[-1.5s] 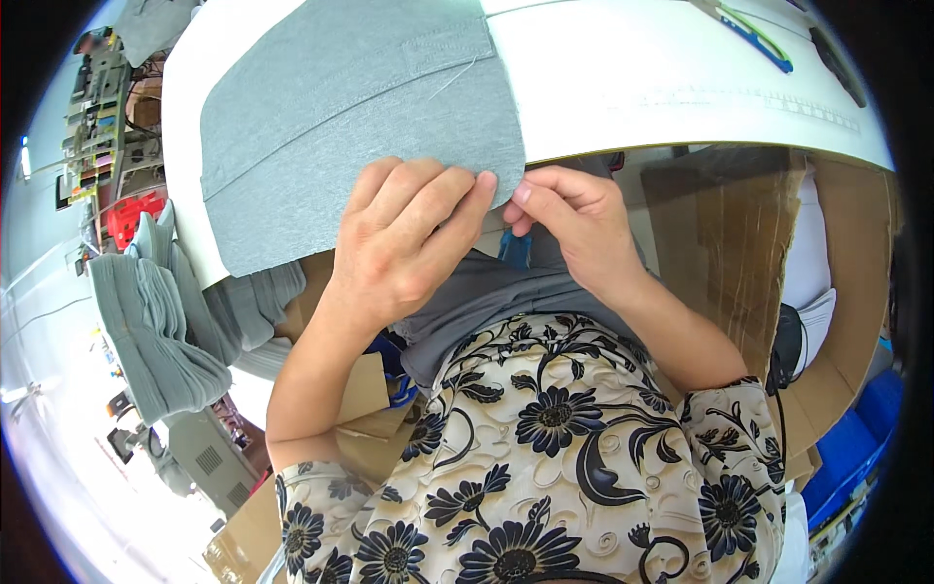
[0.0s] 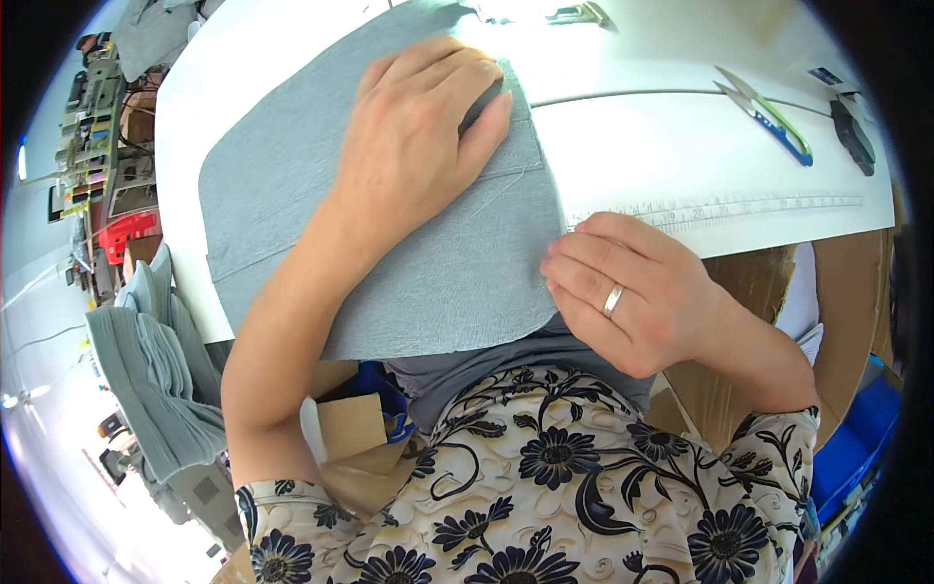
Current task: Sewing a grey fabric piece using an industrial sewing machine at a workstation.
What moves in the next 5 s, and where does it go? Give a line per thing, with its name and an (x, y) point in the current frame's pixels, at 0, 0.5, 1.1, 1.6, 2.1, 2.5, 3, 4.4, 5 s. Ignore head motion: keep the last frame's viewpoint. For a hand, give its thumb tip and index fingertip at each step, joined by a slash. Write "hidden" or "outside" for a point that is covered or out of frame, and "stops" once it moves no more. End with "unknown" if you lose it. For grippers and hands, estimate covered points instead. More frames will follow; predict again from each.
grey layered fabric panel: (343, 197) (327, 173) (334, 177) (331, 138) (332, 131) (330, 131) (330, 109) (330, 104) (284, 102)
left hand: (500, 105)/(499, 73) (488, 75)/(479, 46) (495, 126)/(500, 87) (488, 72)/(487, 45) (491, 65)/(481, 55) (491, 70)/(479, 46) (485, 50)/(474, 36) (478, 154)/(507, 128) (482, 77)/(487, 54)
right hand: (589, 302)/(580, 280) (586, 270)/(572, 241) (579, 261)/(567, 235) (569, 209)/(562, 184) (564, 198)/(556, 178) (563, 194)/(546, 167) (548, 164)/(540, 154) (564, 132)/(537, 118) (527, 71)/(514, 58)

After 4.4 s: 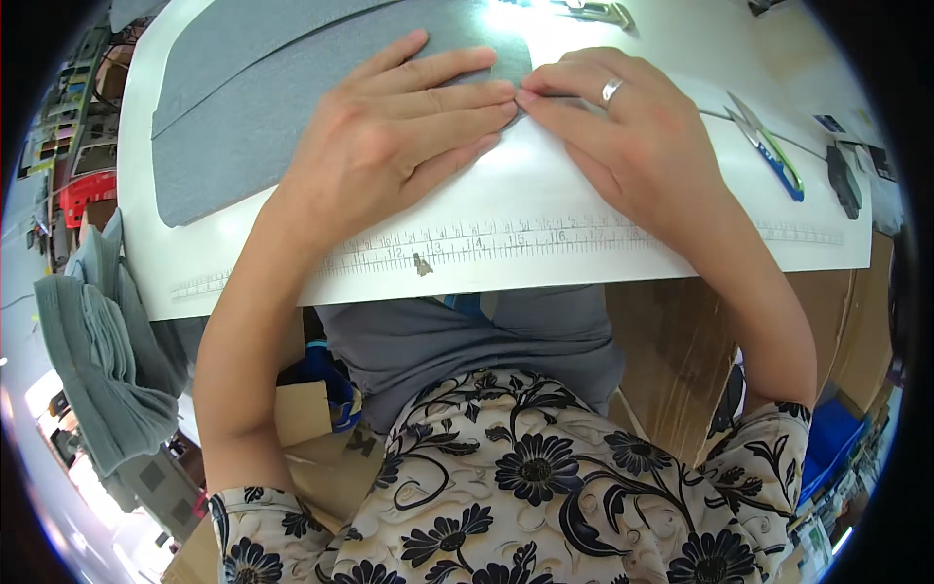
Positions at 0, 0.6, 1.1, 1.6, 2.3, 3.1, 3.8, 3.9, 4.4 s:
grey layered fabric panel: (314, 58) (264, 50) (255, 80) (248, 80) (307, 143) (383, 274) (358, 183) (360, 187) (357, 179)
left hand: (470, 133)/(506, 108) (490, 51)/(499, 28) (476, 23)/(452, 23) (449, 39)/(457, 18) (500, 48)/(482, 31) (495, 207)/(512, 122) (397, 326)/(432, 288) (409, 326)/(441, 298) (428, 321)/(442, 274)
right hand: (567, 122)/(542, 103) (541, 52)/(528, 37) (547, 52)/(537, 32) (540, 59)/(517, 35) (529, 49)/(527, 34) (589, 148)/(563, 120) (499, 243)/(456, 235) (508, 257)/(465, 248) (500, 268)/(464, 262)

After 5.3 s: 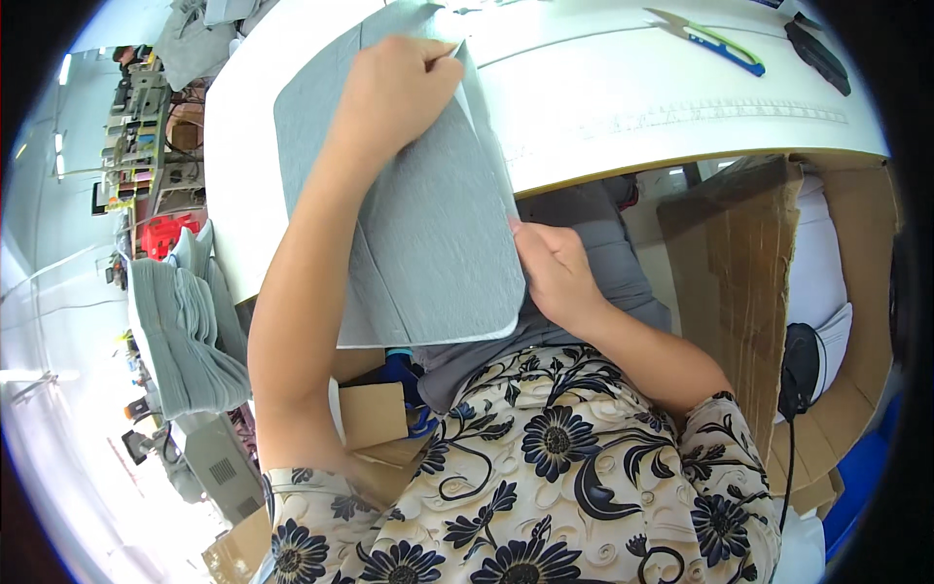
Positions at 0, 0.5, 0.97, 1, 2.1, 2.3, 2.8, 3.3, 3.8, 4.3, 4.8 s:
grey layered fabric panel: (401, 182) (413, 191) (394, 178) (399, 184) (407, 203) (408, 204) (406, 209) (404, 209) (408, 210) (408, 211) (404, 195)
left hand: (449, 64)/(446, 64) (463, 75)/(452, 64) (507, 316)/(513, 206) (507, 340)/(516, 235) (497, 321)/(513, 305) (499, 325)/(516, 306) (491, 315)/(500, 297) (494, 317)/(508, 305) (499, 317)/(516, 304) (507, 313)/(516, 296) (506, 333)/(516, 314)
right hand: (509, 226)/(492, 260) (532, 230)/(541, 278) (532, 265)/(526, 291) (534, 272)/(528, 296) (543, 261)/(521, 283) (544, 257)/(527, 290) (533, 296)/(517, 306) (533, 295)/(532, 314) (539, 284)/(537, 318) (539, 280)/(539, 322) (568, 305)/(557, 285)

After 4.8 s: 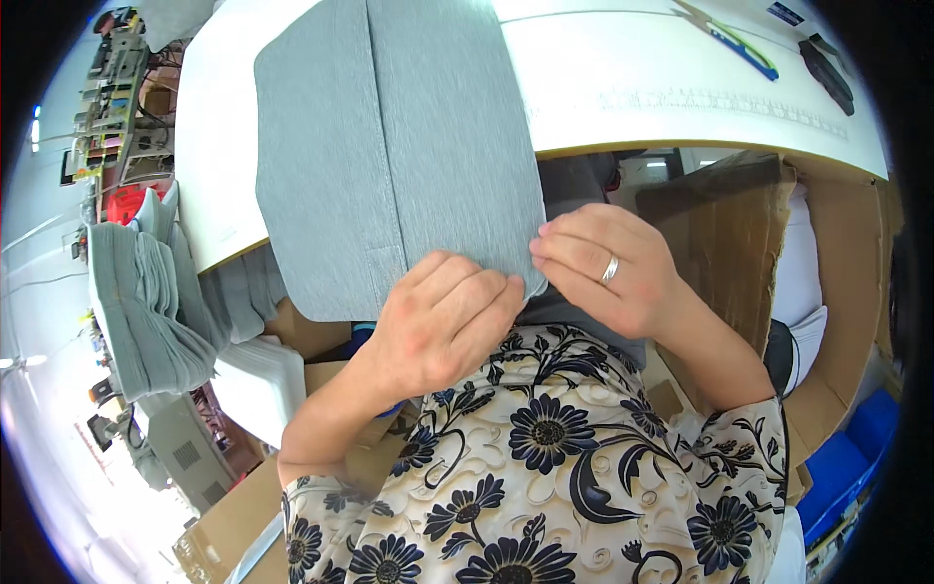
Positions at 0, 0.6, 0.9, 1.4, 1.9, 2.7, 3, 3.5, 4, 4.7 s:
grey layered fabric panel: (394, 153) (381, 164) (370, 157) (371, 188) (375, 182) (413, 196) (403, 179) (365, 144) (376, 117) (367, 117)
left hand: (495, 308)/(510, 287) (480, 42)/(450, 7) (452, 36)/(450, 7) (454, 37)/(443, 45) (468, 45)/(465, 38) (498, 69)/(486, 38) (485, 48)/(464, 20) (497, 76)/(487, 37) (489, 93)/(486, 66) (486, 134)/(491, 93)
right hand: (563, 281)/(554, 258) (515, 335)/(521, 321) (480, 348)/(490, 332) (452, 354)/(463, 340) (543, 362)/(550, 342) (570, 327)/(583, 320) (572, 295)/(578, 282) (568, 237)/(573, 217) (557, 220)/(569, 209) (558, 235)/(554, 218)

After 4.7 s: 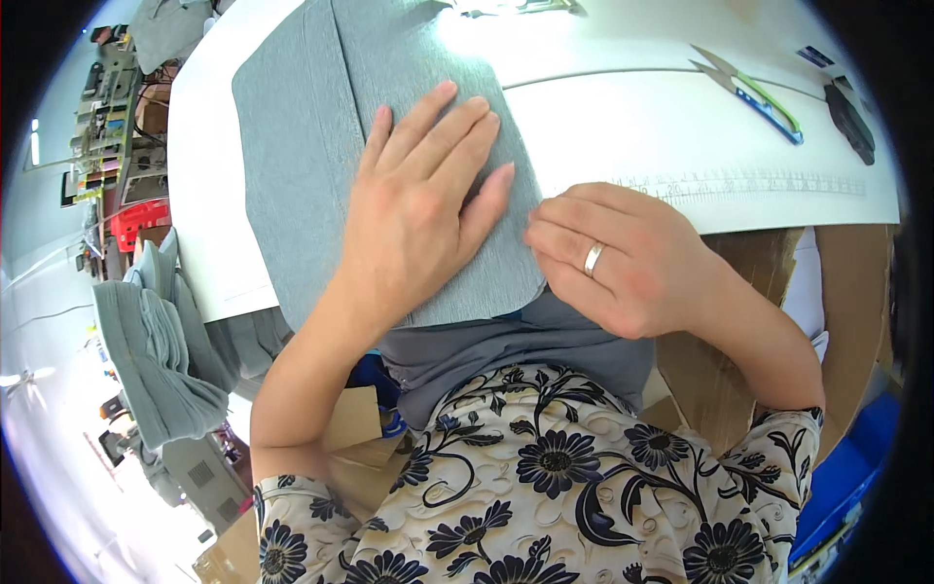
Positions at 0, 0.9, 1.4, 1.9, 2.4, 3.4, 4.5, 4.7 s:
grey layered fabric panel: (365, 153) (345, 72) (343, 76) (346, 89) (327, 65) (293, 82) (299, 90) (304, 94)
left hand: (491, 165)/(495, 120) (475, 83)/(474, 53) (467, 123)/(474, 94) (472, 136)/(486, 112) (466, 96)/(482, 71) (458, 56)/(462, 31) (466, 67)/(487, 39) (474, 63)/(485, 38)
right hand: (566, 270)/(562, 255) (528, 102)/(528, 91) (553, 117)/(524, 104) (555, 109)/(509, 94) (536, 85)/(500, 67) (545, 50)/(503, 32) (551, 69)/(499, 45) (544, 66)/(503, 45)

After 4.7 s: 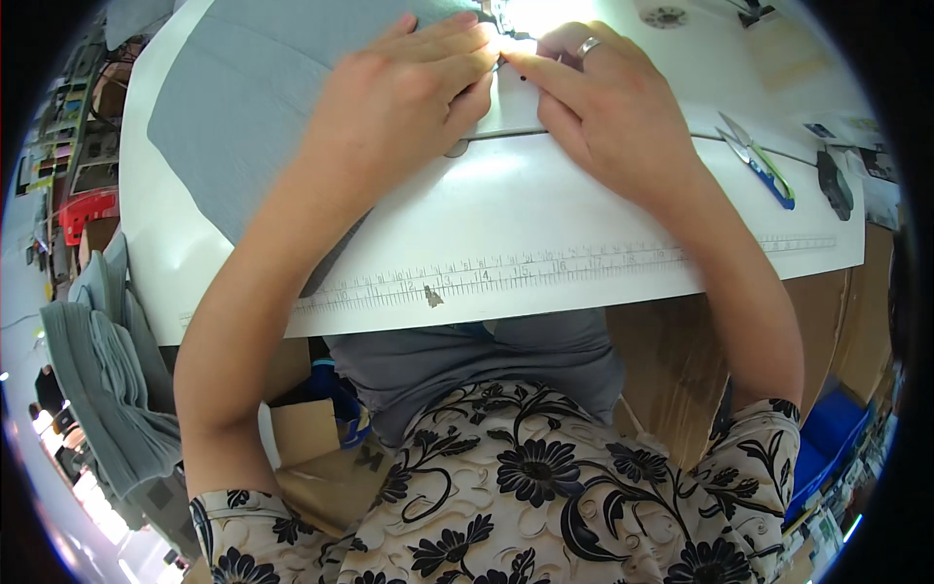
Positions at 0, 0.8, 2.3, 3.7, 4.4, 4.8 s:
grey layered fabric panel: (285, 88) (285, 147) (344, 182) (308, 165) (338, 175) (336, 180)
left hand: (480, 75)/(495, 50) (469, 58)/(457, 30) (434, 263)/(434, 197) (478, 85)/(447, 76) (495, 94)/(480, 81) (503, 108)/(501, 84)
right hand: (552, 89)/(513, 60) (523, 83)/(505, 67) (522, 295)/(495, 290) (534, 235)/(535, 225) (537, 140)/(517, 124) (552, 146)/(537, 126)

